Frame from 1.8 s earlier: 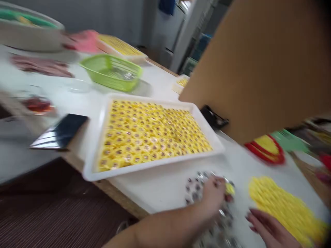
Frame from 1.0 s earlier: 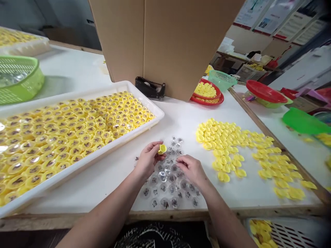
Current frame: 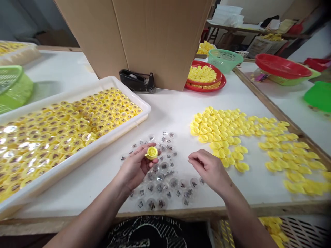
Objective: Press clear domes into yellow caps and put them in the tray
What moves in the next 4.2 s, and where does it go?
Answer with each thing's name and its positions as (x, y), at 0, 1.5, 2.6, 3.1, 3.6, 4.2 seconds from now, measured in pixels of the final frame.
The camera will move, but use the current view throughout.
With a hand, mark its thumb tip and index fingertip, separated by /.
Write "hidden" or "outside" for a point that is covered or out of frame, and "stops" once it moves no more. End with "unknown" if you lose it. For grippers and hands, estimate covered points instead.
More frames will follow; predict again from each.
yellow plastic cap: (152, 153) (158, 161) (158, 166) (159, 165) (158, 167) (159, 171)
clear plastic dome: hidden (159, 160) (160, 166) (161, 164) (159, 167) (160, 171)
left hand: (150, 148)/(155, 145) (156, 156)/(160, 153) (156, 162)/(161, 159) (156, 163)/(159, 158) (156, 163)/(161, 160) (158, 166)/(163, 164)
right hand: (193, 160)/(190, 162) (161, 159)/(157, 158) (163, 170)/(158, 163) (163, 170)/(160, 161) (163, 172)/(156, 165) (163, 172)/(157, 170)

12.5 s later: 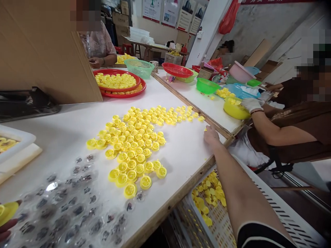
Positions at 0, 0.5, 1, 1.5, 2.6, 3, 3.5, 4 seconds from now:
yellow plastic cap: hidden hidden hidden outside outside (1, 229) outside (17, 226)
clear plastic dome: hidden hidden hidden hidden hidden hidden (83, 201) (66, 202)
right hand: (201, 130)/(203, 128) (178, 144)/(175, 137) (199, 157)/(200, 153) (184, 147)/(185, 144) (93, 202)/(89, 205) (93, 200)/(89, 201) (91, 204)/(81, 202) (71, 202)/(68, 200)

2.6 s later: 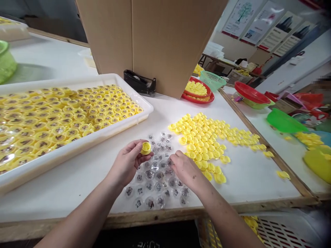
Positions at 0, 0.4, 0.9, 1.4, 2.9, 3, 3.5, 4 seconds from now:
yellow plastic cap: (145, 147) (150, 150) (151, 153) (154, 153) (157, 156) stops
clear plastic dome: hidden hidden (168, 161) (170, 156) (158, 156) stops
left hand: (145, 143)/(147, 142) (147, 147)/(153, 143) (150, 147)/(152, 147) (152, 151)/(156, 146) (158, 162)/(158, 150) (157, 161)/(159, 150) (159, 160)/(159, 153) (161, 162)/(157, 156)
right hand: (174, 166)/(170, 166) (173, 164)/(171, 164) (172, 166)/(166, 161) (172, 157)/(171, 155) (165, 160)/(159, 152) (163, 161)/(158, 154) (160, 161)/(160, 152) (159, 161)/(159, 159)

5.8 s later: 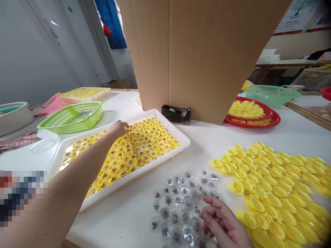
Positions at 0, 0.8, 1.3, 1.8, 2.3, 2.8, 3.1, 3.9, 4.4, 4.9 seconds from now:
yellow plastic cap: hidden (235, 187) (187, 194) (185, 189) (195, 208) (195, 210) (196, 212) (200, 223) (196, 211) (191, 204)
clear plastic dome: hidden hidden hidden (214, 182) (197, 206) (197, 209) (198, 211) (203, 221) (198, 210) (191, 202)
left hand: (128, 132)/(127, 127) (180, 189)/(179, 182) (185, 188)/(186, 186) (182, 186)/(186, 181) (191, 201)/(196, 199) (192, 202)/(197, 204) (193, 204)/(197, 201) (199, 214)/(203, 215) (196, 208)/(205, 209) (195, 206)/(194, 206)
right hand: (205, 209)/(202, 199) (242, 192)/(237, 188) (208, 184)/(205, 181) (214, 186)/(214, 180) (200, 214)/(194, 200) (201, 216)/(191, 201) (200, 220)/(193, 201) (207, 230)/(201, 221) (199, 218)/(195, 215) (198, 211)/(196, 209)

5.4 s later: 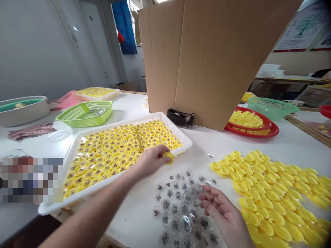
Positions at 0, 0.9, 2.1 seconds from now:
yellow plastic cap: (214, 166) (214, 167) (180, 173)
clear plastic dome: (210, 155) (210, 155) (199, 160)
left hand: (170, 160)/(169, 155) (155, 155)/(160, 151) (178, 172)/(180, 167)
right hand: (205, 200)/(204, 188) (215, 168)/(215, 166) (198, 158)/(197, 154)

